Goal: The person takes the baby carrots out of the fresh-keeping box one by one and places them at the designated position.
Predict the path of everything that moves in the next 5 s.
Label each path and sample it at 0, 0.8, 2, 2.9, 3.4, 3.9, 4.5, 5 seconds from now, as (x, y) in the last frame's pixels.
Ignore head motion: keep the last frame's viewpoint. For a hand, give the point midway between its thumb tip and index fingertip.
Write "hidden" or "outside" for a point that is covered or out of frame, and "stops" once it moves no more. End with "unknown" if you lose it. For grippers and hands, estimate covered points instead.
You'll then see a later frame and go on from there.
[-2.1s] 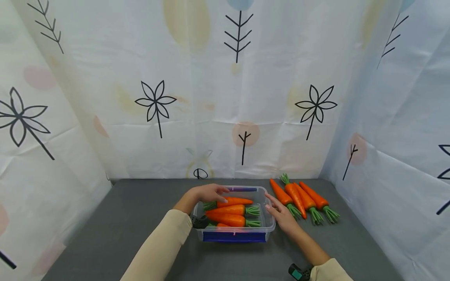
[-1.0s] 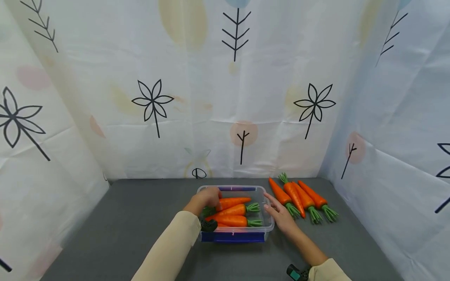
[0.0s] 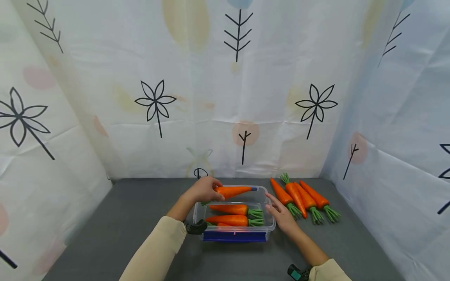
orange carrot with green top: (228, 192) (204, 179) (183, 198) stops
left hand: (223, 195) (197, 183) (178, 201) (185, 186) (210, 184) (227, 196) (231, 210) (233, 212)

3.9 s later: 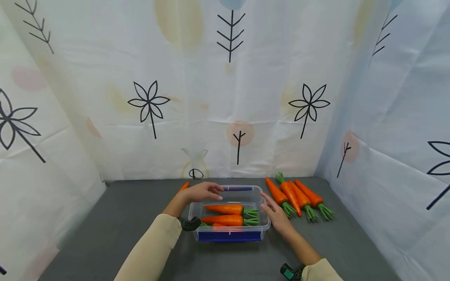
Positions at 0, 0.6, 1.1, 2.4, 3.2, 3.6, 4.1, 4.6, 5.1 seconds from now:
orange carrot with green top: (230, 209) (231, 210) (232, 209) (222, 196) (187, 182) (176, 183) (168, 190) (168, 195) (169, 197)
left hand: (222, 196) (227, 210) (229, 212) (216, 198) (182, 186) (170, 189) (161, 197) stops

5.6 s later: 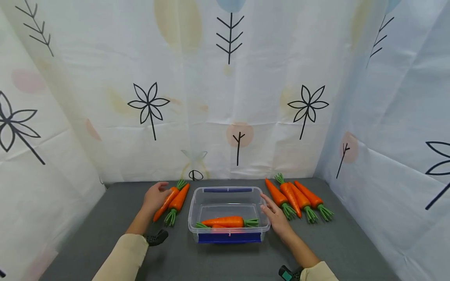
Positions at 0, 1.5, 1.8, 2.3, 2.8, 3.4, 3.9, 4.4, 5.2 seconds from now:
orange carrot with green top: (229, 222) (229, 222) (229, 222) (230, 219) (234, 216) (225, 203) (210, 188) (195, 183) (167, 187)
left hand: (168, 188) (226, 199) (231, 211) (234, 216) (232, 216) (224, 204) (207, 189) (192, 184) (163, 190)

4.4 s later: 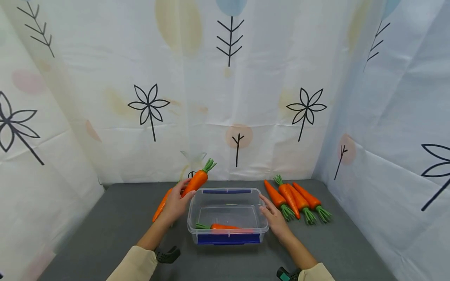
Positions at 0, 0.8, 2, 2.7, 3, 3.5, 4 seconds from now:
orange carrot with green top: (195, 183) (167, 188) (155, 200) stops
left hand: (191, 185) (162, 191) (148, 205) (149, 198) (156, 192) (180, 184) (202, 190)

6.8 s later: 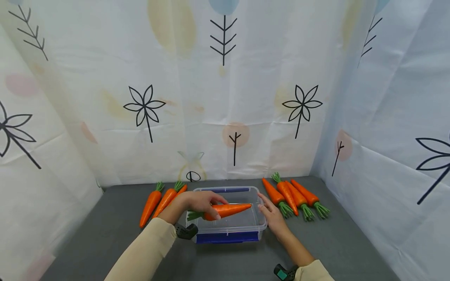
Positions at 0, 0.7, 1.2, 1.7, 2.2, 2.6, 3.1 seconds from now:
orange carrot with green top: (221, 211) (206, 190) (184, 187) (165, 186) (149, 191) (141, 200) (139, 208)
left hand: (223, 214) (206, 193) (185, 189) (165, 188) (146, 193) (136, 201) (135, 210)

